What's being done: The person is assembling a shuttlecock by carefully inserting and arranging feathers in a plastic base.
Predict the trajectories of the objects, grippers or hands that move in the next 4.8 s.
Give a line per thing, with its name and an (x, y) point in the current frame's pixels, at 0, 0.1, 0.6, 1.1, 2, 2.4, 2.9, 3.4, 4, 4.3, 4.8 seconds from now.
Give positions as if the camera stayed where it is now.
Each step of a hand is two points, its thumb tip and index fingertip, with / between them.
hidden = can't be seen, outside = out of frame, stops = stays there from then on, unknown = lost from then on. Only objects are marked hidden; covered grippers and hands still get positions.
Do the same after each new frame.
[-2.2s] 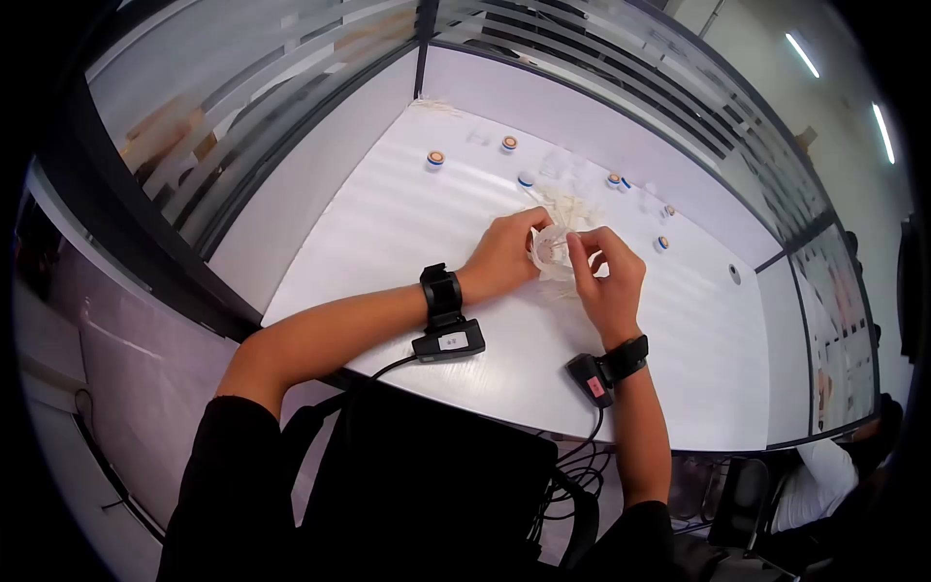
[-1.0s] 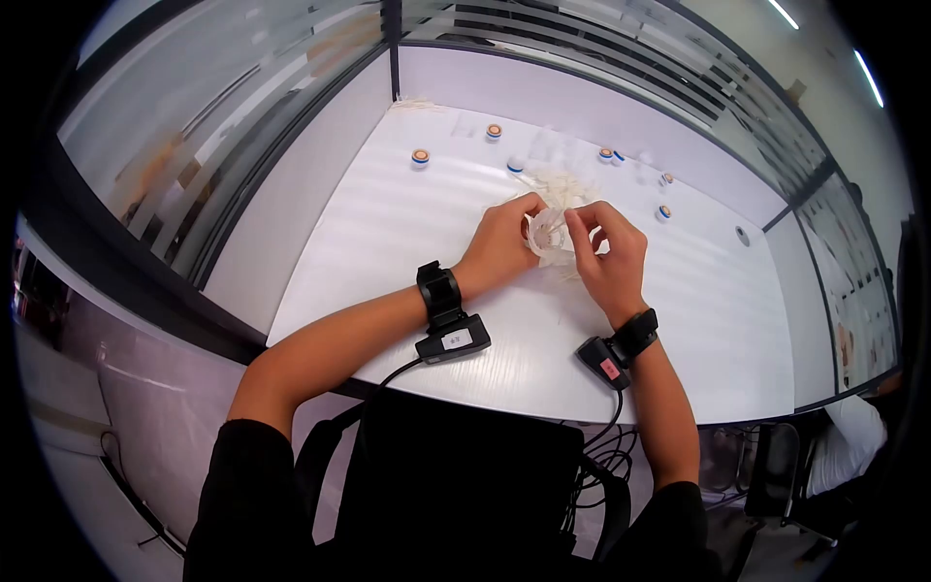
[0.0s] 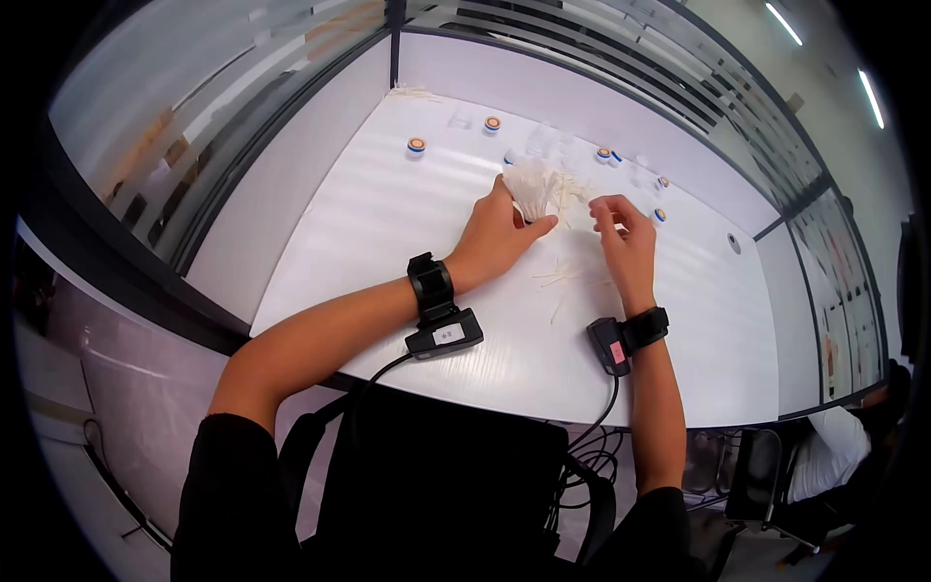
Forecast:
white feather shuttlecock: (531, 195) (532, 195) (537, 199) (536, 199) (538, 201) (541, 200) (551, 213) (554, 216) (553, 222) stops
white feather: hidden hidden (577, 220) (585, 188) (581, 198) (592, 181) (586, 200) (598, 195) (590, 206) (582, 211) (575, 215)
left hand: (554, 223)/(524, 192) (556, 222)/(525, 192) (557, 231)/(530, 197) (555, 234)/(529, 201) (560, 236)/(539, 203) (555, 237)/(537, 205) (551, 247)/(535, 217) (548, 249)/(532, 218) (544, 253)/(534, 222) stops
right hand: (596, 204)/(591, 207) (579, 214)/(584, 208) (576, 224)/(580, 220) (589, 204)/(590, 208) (580, 211)/(588, 203) (588, 201)/(590, 193) (591, 202)/(593, 185) (596, 203)/(599, 197) (578, 210)/(583, 209) (571, 216)/(580, 215) (566, 219)/(573, 220)

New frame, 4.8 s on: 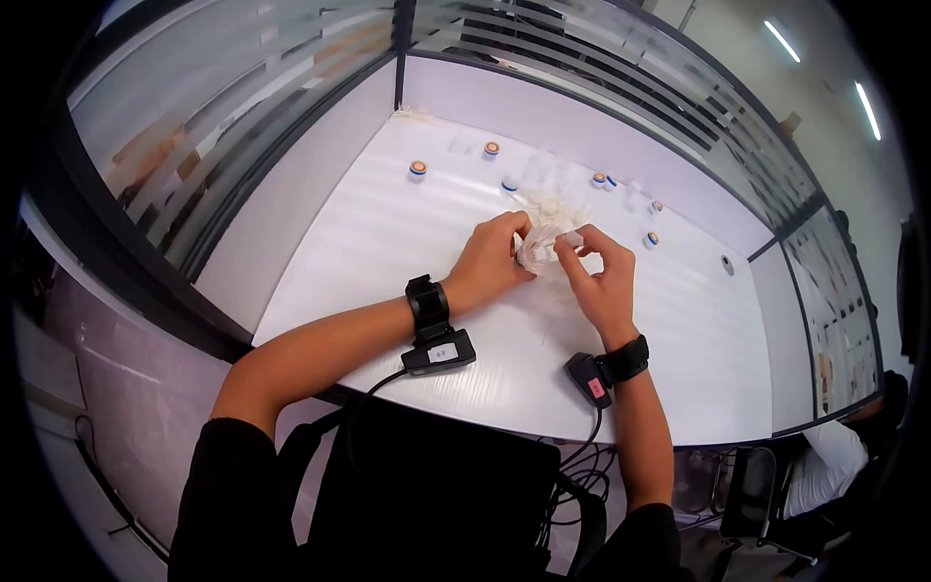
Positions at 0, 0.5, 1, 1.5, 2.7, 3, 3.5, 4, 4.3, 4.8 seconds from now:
white feather: hidden hidden hidden hidden hidden (553, 255) (554, 255) (565, 247) (574, 231) (569, 233)
left hand: (535, 276)/(525, 246) (535, 274)/(527, 247) (533, 274)/(527, 247) (534, 273)/(526, 245) (539, 262)/(533, 230) stops
right hand: (559, 244)/(566, 244) (562, 242)/(567, 240) (573, 239)/(577, 240) (564, 243)/(569, 247) (563, 242)/(568, 235) (554, 257)/(558, 242) (556, 257)/(559, 254) (574, 240)/(575, 237) (579, 239)/(576, 226) (573, 238)/(570, 224)

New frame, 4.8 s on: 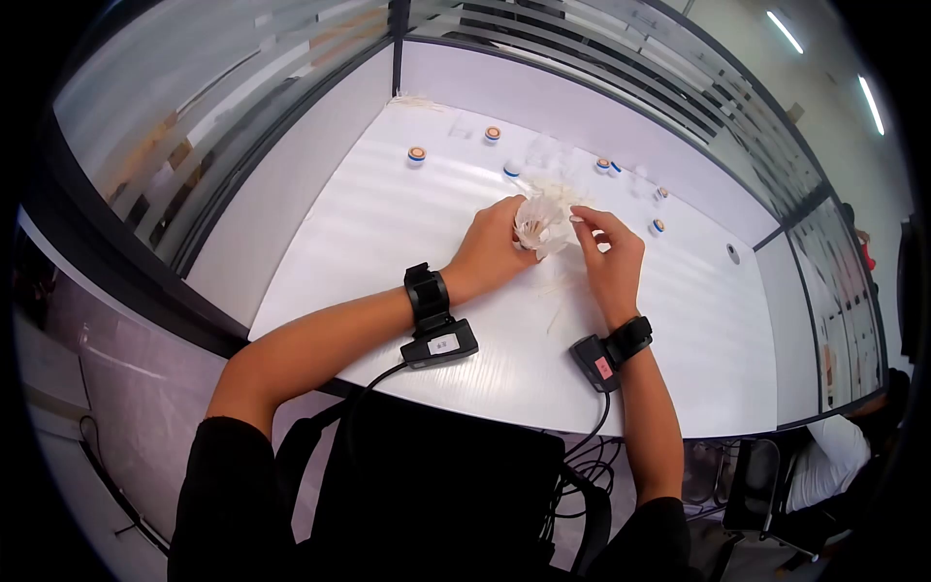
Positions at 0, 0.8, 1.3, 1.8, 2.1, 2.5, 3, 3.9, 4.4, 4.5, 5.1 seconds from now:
white feather: (573, 218) (574, 213) (568, 215) (562, 222) (558, 226) (554, 231) hidden hidden hidden hidden hidden
white feather: hidden hidden hidden hidden hidden hidden hidden (556, 267) (573, 232) (578, 226) (615, 202)
left hand: (547, 255)/(540, 219) (540, 254)/(521, 227) (541, 255)/(522, 227) (540, 256)/(520, 229) (541, 253)/(522, 228) (542, 252)/(522, 229) (541, 254)/(523, 228) (543, 253)/(529, 219) (551, 248)/(536, 223) (555, 245)/(539, 222) (553, 251)/(546, 221)
right hand: (578, 224)/(574, 209) (576, 219)/(577, 209) (575, 219)/(576, 210) (570, 225)/(572, 221) (566, 227)/(569, 224) (561, 230)/(567, 231) (580, 219)/(582, 216) (562, 279)/(559, 267) (586, 231)/(580, 223) (587, 230)/(583, 215) (606, 209)/(602, 192)

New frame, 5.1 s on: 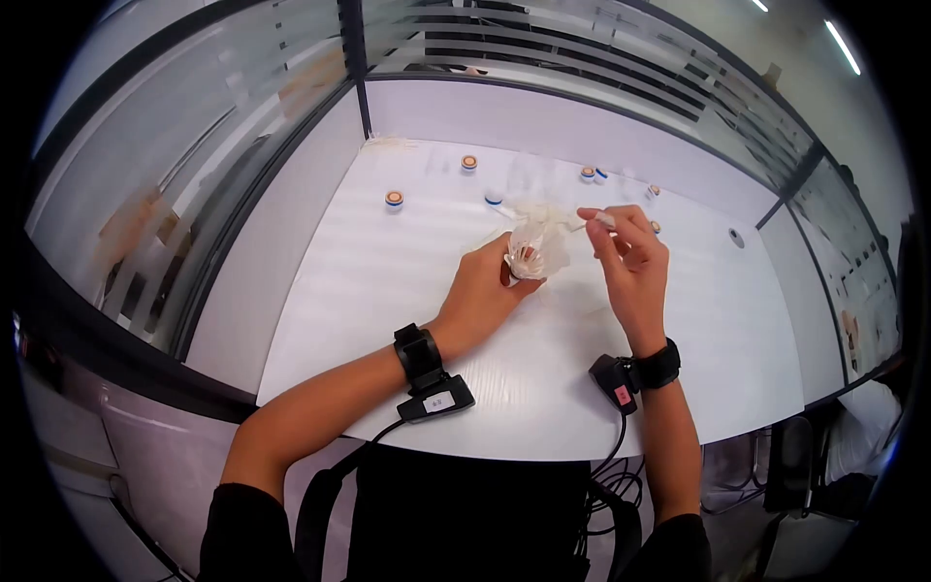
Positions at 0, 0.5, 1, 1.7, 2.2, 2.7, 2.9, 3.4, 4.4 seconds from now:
white feather shuttlecock: (535, 252) (543, 267) (541, 272) (539, 273) (542, 275) (540, 273) (540, 271) (533, 241) (552, 260)
white feather: (598, 221) (579, 236) (572, 239) (560, 245) (552, 253) (548, 256) (545, 257) hidden hidden
left hand: (542, 280)/(532, 250) (545, 291)/(530, 266) (541, 289)/(525, 268) (538, 283)/(529, 263) (538, 287)/(527, 264) (539, 288)/(527, 264) (538, 292)/(528, 267) (545, 278)/(522, 243) (536, 278)/(547, 232)
right hand: (589, 230)/(582, 213) (573, 242)/(568, 232) (568, 245)/(561, 233) (562, 246)/(560, 239) (557, 250)/(560, 246) (554, 252)/(558, 251) (550, 255)/(556, 251) (579, 229)/(562, 228) (558, 280)/(544, 235)

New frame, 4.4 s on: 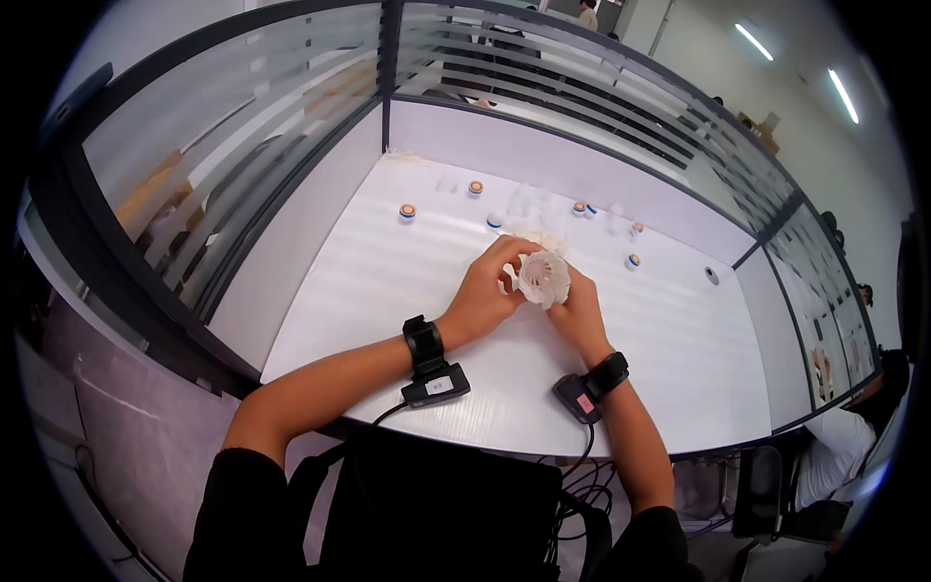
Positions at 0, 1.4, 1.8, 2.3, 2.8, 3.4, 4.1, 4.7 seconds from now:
white feather shuttlecock: (543, 278) (531, 250) (529, 251) (518, 261) (520, 265) (510, 256) (508, 262) (511, 248)
white feather: hidden hidden hidden (536, 273) (541, 280) (593, 243) (555, 260) (565, 257)
left hand: (529, 292)/(542, 254) (538, 279)/(528, 259) (532, 281)/(519, 258) (522, 280)/(516, 253) (524, 285)/(522, 257) (519, 281)/(513, 262) (525, 272)/(512, 256) (521, 267)/(505, 248)
right hand: (546, 297)/(537, 257) (546, 269)/(557, 250) (546, 274)/(555, 260) (544, 282)/(544, 268) (546, 285)/(550, 275) (605, 249)/(609, 248) (559, 264)/(564, 268) (571, 258)/(574, 264)

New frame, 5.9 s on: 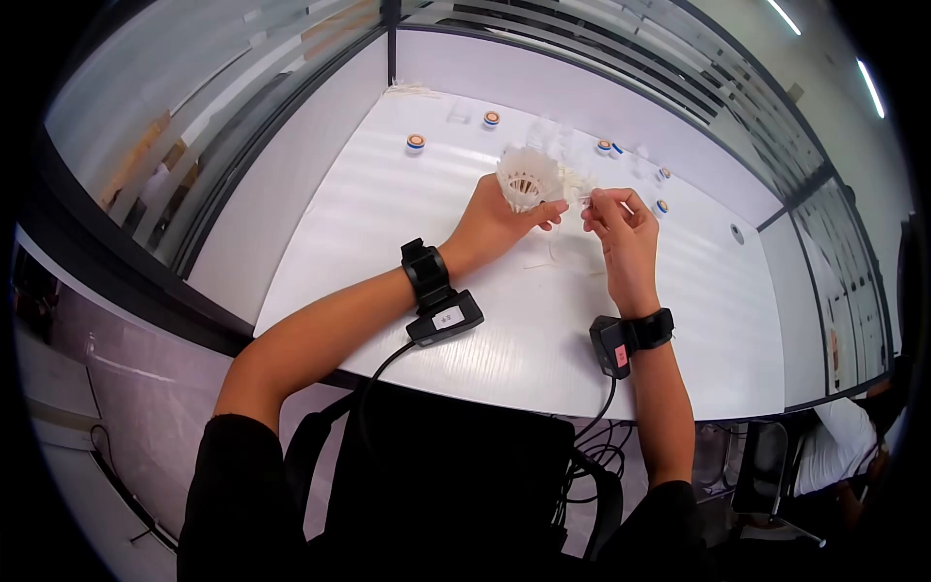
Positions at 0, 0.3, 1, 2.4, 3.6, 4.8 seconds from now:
white feather shuttlecock: (528, 180) (528, 181) (514, 174) (531, 178) (555, 179) (557, 187)
white feather: (586, 199) (583, 203) (588, 191) (601, 187) (597, 195) (584, 198)
left hand: (565, 207)/(558, 199) (562, 208)/(557, 201) (557, 198)/(543, 192) (560, 185)/(546, 212) (555, 214)/(566, 186) (546, 218)/(559, 190)
right hand: (598, 192)/(594, 198) (596, 194)/(591, 199) (591, 199)/(569, 189) (598, 190)/(590, 185) (588, 203)/(600, 182) (584, 207)/(588, 181)

